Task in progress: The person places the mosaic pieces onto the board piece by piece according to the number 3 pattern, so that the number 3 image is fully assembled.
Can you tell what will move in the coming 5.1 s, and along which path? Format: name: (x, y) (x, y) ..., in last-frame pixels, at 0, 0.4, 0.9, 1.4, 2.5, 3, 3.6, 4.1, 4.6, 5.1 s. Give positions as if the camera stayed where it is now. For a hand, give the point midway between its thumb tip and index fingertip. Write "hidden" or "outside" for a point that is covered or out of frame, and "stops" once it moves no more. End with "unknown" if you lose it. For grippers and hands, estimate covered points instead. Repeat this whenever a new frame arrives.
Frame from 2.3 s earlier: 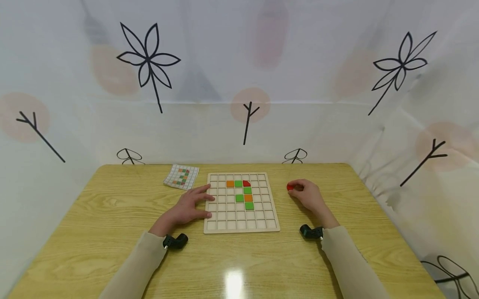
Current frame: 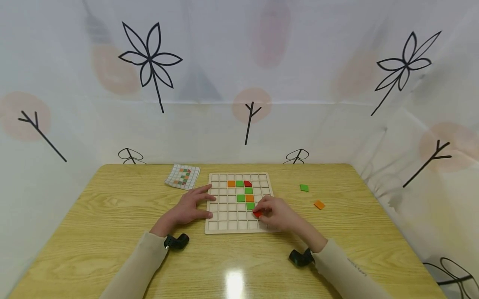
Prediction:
right hand: (264, 217) (260, 220) (260, 219) (259, 217) (258, 215) (258, 214) (261, 211) (272, 209) (291, 201) (315, 188)

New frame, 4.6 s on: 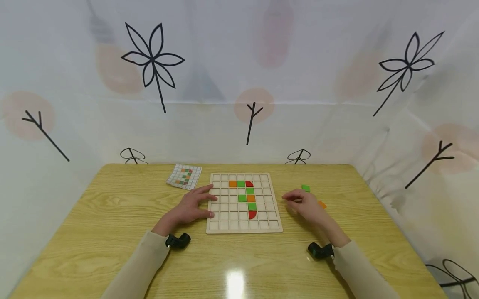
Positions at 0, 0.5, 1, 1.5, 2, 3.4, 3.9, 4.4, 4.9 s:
green square mosaic piece: (305, 189) (305, 189) (306, 188) (306, 188) (306, 188) (305, 191) (293, 194) (274, 202) (257, 210)
right hand: (292, 201) (316, 189) (315, 190) (314, 190) (314, 190) (311, 192) (298, 195) (279, 204) (263, 214)

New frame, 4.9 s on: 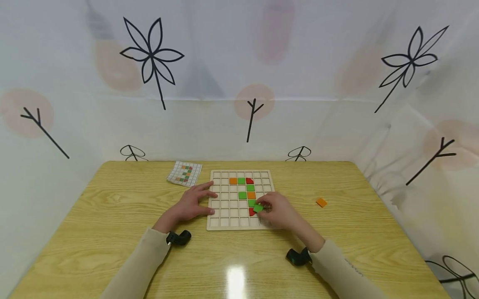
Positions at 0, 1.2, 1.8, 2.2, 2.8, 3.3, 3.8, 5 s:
green square mosaic piece: (257, 208) (245, 212) stops
right hand: (264, 211) (252, 216) (252, 216) (252, 216) (251, 215) (254, 213) (268, 207) (324, 204)

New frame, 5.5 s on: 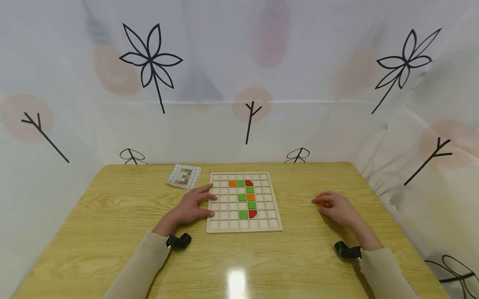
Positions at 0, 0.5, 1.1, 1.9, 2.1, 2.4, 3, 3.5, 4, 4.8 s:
orange square mosaic piece: (320, 203) (321, 204) (319, 203) (319, 202) (317, 202) (314, 202) (299, 205) (282, 211) (263, 213) (242, 214)
right hand: (323, 206) (327, 206) (325, 206) (324, 205) (324, 203) (320, 204) (305, 208) (288, 214) (270, 215) (247, 217)

